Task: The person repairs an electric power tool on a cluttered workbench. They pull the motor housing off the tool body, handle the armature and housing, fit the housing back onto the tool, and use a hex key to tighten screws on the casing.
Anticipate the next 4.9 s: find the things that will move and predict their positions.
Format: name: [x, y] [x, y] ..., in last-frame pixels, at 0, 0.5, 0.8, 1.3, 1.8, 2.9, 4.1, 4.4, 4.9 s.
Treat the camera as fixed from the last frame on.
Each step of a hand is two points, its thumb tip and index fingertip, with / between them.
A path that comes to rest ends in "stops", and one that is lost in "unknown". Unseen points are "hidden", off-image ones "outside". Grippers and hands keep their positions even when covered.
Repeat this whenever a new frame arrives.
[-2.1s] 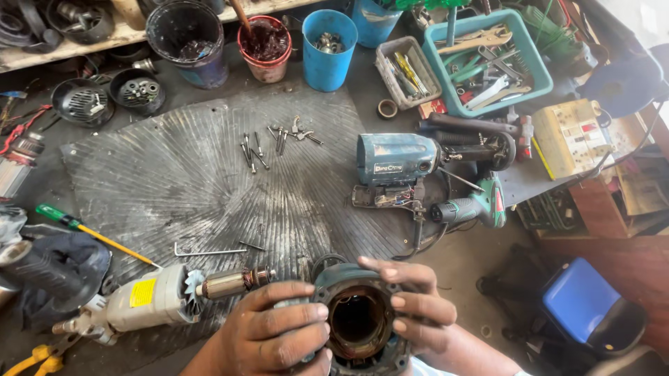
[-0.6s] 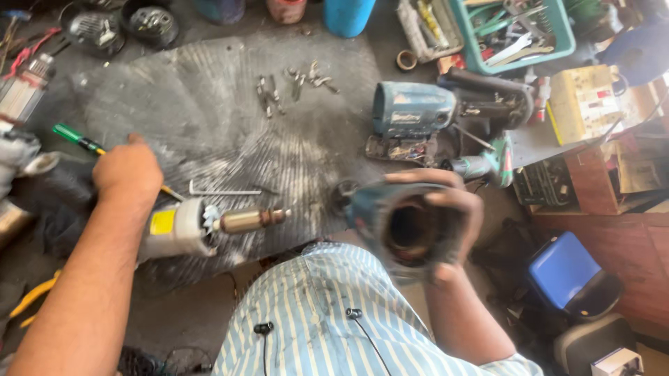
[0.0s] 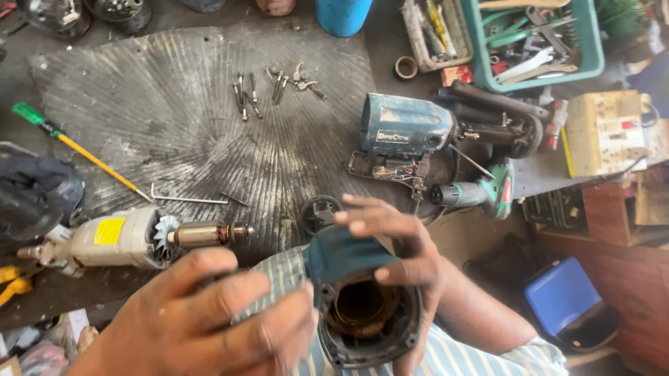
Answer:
dark teal motor housing with rear handle: [361, 292] [360, 278] [366, 279] [368, 269] [363, 248] [365, 253] [350, 226] [329, 194] [328, 183]
black plastic ring: [368, 311] [369, 290] [436, 302] [247, 192] [359, 251] [365, 253] [350, 224] [327, 191] [327, 179]
left hand: [296, 333]/[301, 327] [329, 352]/[331, 338] [320, 355]/[341, 341] [224, 237]/[224, 216] [331, 307]/[335, 307] [337, 310]/[344, 295] [335, 288]/[321, 222] [315, 254]/[302, 193] [315, 241]/[300, 186]
right hand: outside/[384, 276] [404, 355]/[403, 301] [399, 350]/[444, 302] [413, 351]/[399, 235] [412, 315]/[395, 187] [401, 322]/[384, 195] [430, 236]/[396, 154] [406, 198]/[395, 203] [374, 301]/[329, 301]

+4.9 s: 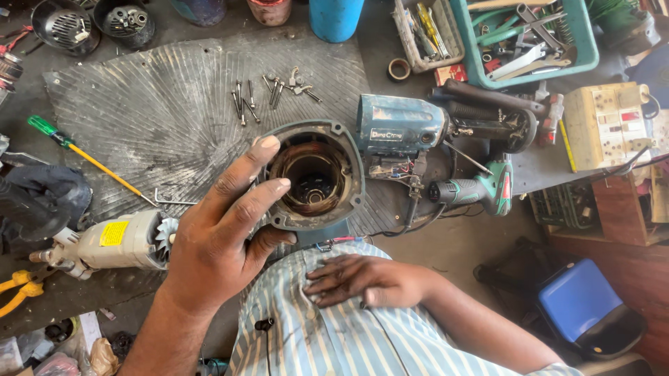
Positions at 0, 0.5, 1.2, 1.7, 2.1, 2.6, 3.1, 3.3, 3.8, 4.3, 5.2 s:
dark teal motor housing with rear handle: [311, 180] [325, 203] [356, 244] [334, 207] [332, 213] [331, 256] [324, 236] [316, 230] [313, 267] [273, 256] [341, 200]
black plastic ring: [310, 175] [321, 192] [354, 241] [340, 230] [341, 233] [342, 252] [337, 240] [334, 237] [313, 270] [261, 258] [292, 173]
left hand: [301, 236]/[284, 182] [316, 263]/[304, 207] [346, 300]/[324, 282] [334, 259]/[306, 245] [331, 254]/[307, 254] [318, 340]/[308, 252] [319, 289]/[297, 228] [325, 297]/[286, 208] [285, 339]/[264, 208] [212, 344]/[209, 201] [142, 281]/[135, 259]
right hand: [366, 299]/[324, 302] [371, 263]/[394, 260] [401, 301]/[414, 244] [392, 268]/[379, 222] [389, 266]/[384, 227] [374, 328]/[348, 235] [364, 292]/[344, 214] [365, 279]/[350, 193] [350, 249]/[364, 238] [367, 225]/[319, 196] [366, 217]/[414, 163]

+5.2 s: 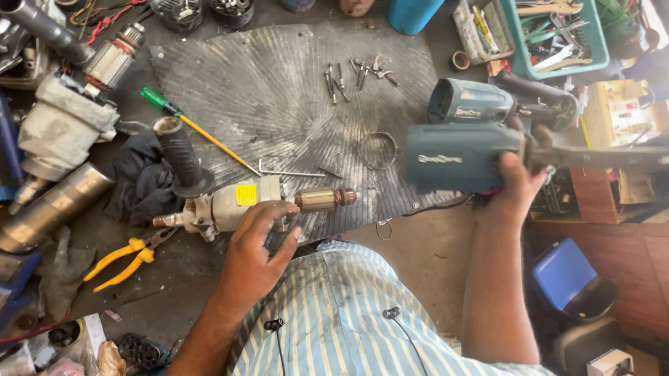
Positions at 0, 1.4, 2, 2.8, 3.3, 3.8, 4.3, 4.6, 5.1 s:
dark teal motor housing with rear handle: [465, 158] [396, 182] [401, 180] [403, 178] [389, 211] [368, 214] [334, 221] [329, 219] [329, 220]
grey gearbox with armature and side handle: [246, 204] [246, 204] [246, 204] [246, 204] [247, 209] [247, 218] stops
left hand: [296, 232]/[291, 211] [381, 216]/[377, 157] [385, 220]/[379, 161] [226, 175]/[135, 148] [215, 182]/[204, 180] [214, 203]/[203, 201] [215, 211]/[205, 209] stops
right hand: [511, 162]/[528, 126] [407, 183]/[417, 181] [468, 130]/[467, 72] [410, 211]/[391, 151] [397, 246]/[391, 183] [380, 248]/[357, 187] [337, 255]/[324, 193] [333, 251]/[316, 190] [335, 251]/[318, 192]

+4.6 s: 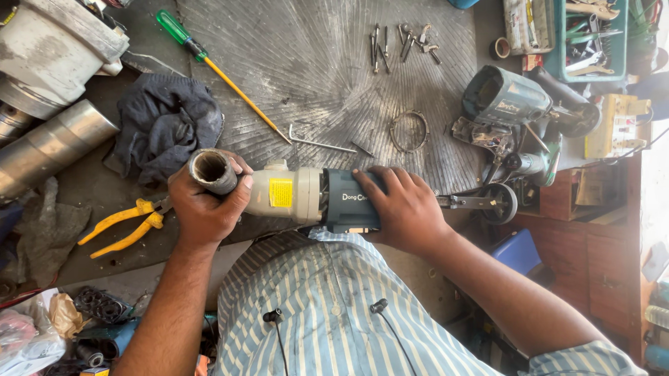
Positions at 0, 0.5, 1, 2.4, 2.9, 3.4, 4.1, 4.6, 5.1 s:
dark teal motor housing with rear handle: [364, 201] [362, 201] [362, 206] [645, 227] [552, 202] [534, 188] [537, 170] [546, 170] [551, 167]
grey gearbox with armature and side handle: [280, 193] [284, 193] [290, 192] [341, 154] stops
black plastic ring: [409, 132] [409, 132] [409, 132] [409, 132] [403, 121] [555, 185] [526, 168] [519, 170] [519, 168]
left hand: [248, 176]/[238, 171] [252, 180]/[238, 174] [257, 169]/[246, 164] [412, 129]/[408, 110] [400, 143]/[405, 88] [577, 204]/[580, 181] [525, 208]/[560, 183] [530, 216]/[560, 195] [542, 209]/[577, 189]
right hand: [361, 233]/[355, 168] [362, 233]/[357, 170] [360, 246]/[356, 171] [660, 206]/[649, 148] [507, 226]/[619, 172] [499, 232]/[578, 149] [481, 216]/[576, 146] [501, 216]/[593, 143] [501, 215]/[598, 140]

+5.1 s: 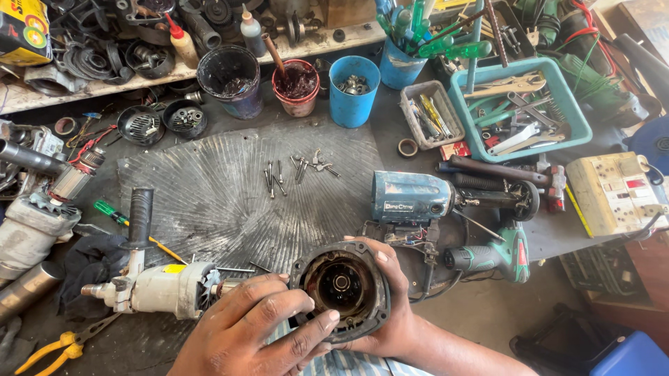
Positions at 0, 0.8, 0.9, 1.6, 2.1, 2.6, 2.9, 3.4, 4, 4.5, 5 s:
dark teal motor housing with rear handle: [340, 291] [373, 280] [360, 278] [339, 310] [295, 308] [266, 310] [242, 311] [235, 312] [256, 319] [253, 310] [265, 310]
grey gearbox with armature and side handle: [167, 289] [167, 289] [164, 290] [166, 291] [143, 300] [130, 305] [125, 305] [120, 305] [106, 314] [122, 313] [125, 315]
black plastic ring: [338, 289] [181, 176] stops
left hand: [322, 345]/[333, 321] [205, 261]/[185, 225] [198, 291]/[180, 244] [164, 257]/[135, 242] [153, 270]/[129, 250] [149, 275]/[124, 259] [151, 278]/[125, 260] [149, 281]/[120, 264] [141, 303]/[133, 275] [138, 274]/[146, 269] [140, 295]/[144, 282]
right hand: [326, 346]/[385, 256] [356, 267]/[366, 217] [353, 269]/[353, 221] [362, 315]/[377, 288] [318, 323]/[331, 286] [286, 324]/[304, 284] [262, 323]/[284, 288] [250, 335]/[277, 283] [279, 355]/[290, 292] [280, 344]/[288, 280] [292, 346]/[301, 277]

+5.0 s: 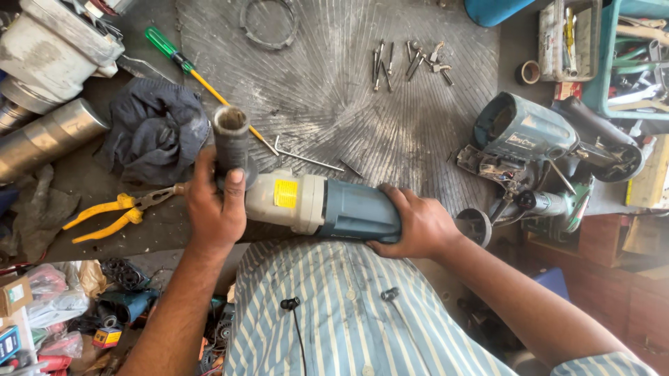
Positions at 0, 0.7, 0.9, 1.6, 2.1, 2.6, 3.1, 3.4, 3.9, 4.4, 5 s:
dark teal motor housing with rear handle: [361, 212] [371, 214] stops
grey gearbox with armature and side handle: [284, 201] [300, 212] stops
silver hex key: [307, 159] [307, 159] [307, 159] [307, 159] [307, 159] [307, 159] [307, 159] [307, 159] [307, 159] [308, 155] [379, 166]
long dark screw: [351, 168] [351, 168] [351, 168] [355, 191] [349, 190] [355, 189] [348, 190] [348, 191] hidden hidden hidden
left hand: [240, 170]/[230, 154] [238, 245]/[199, 199] [217, 264]/[188, 245] [288, 253]/[278, 249] [310, 221]/[302, 210] [358, 197]/[351, 187] [337, 184]/[341, 179] [341, 188]/[344, 180] [362, 190]/[353, 181] [327, 244]/[325, 239] [329, 257]/[329, 250]
right hand: [373, 247]/[387, 184] [386, 225]/[401, 174] [389, 176]/[390, 163] [377, 193]/[374, 187] [365, 195]/[363, 190] [362, 194]/[364, 180] [363, 192]/[361, 184] [363, 194]/[361, 185] [381, 130]/[387, 124] [301, 129]/[285, 126] [412, 158]/[414, 150]

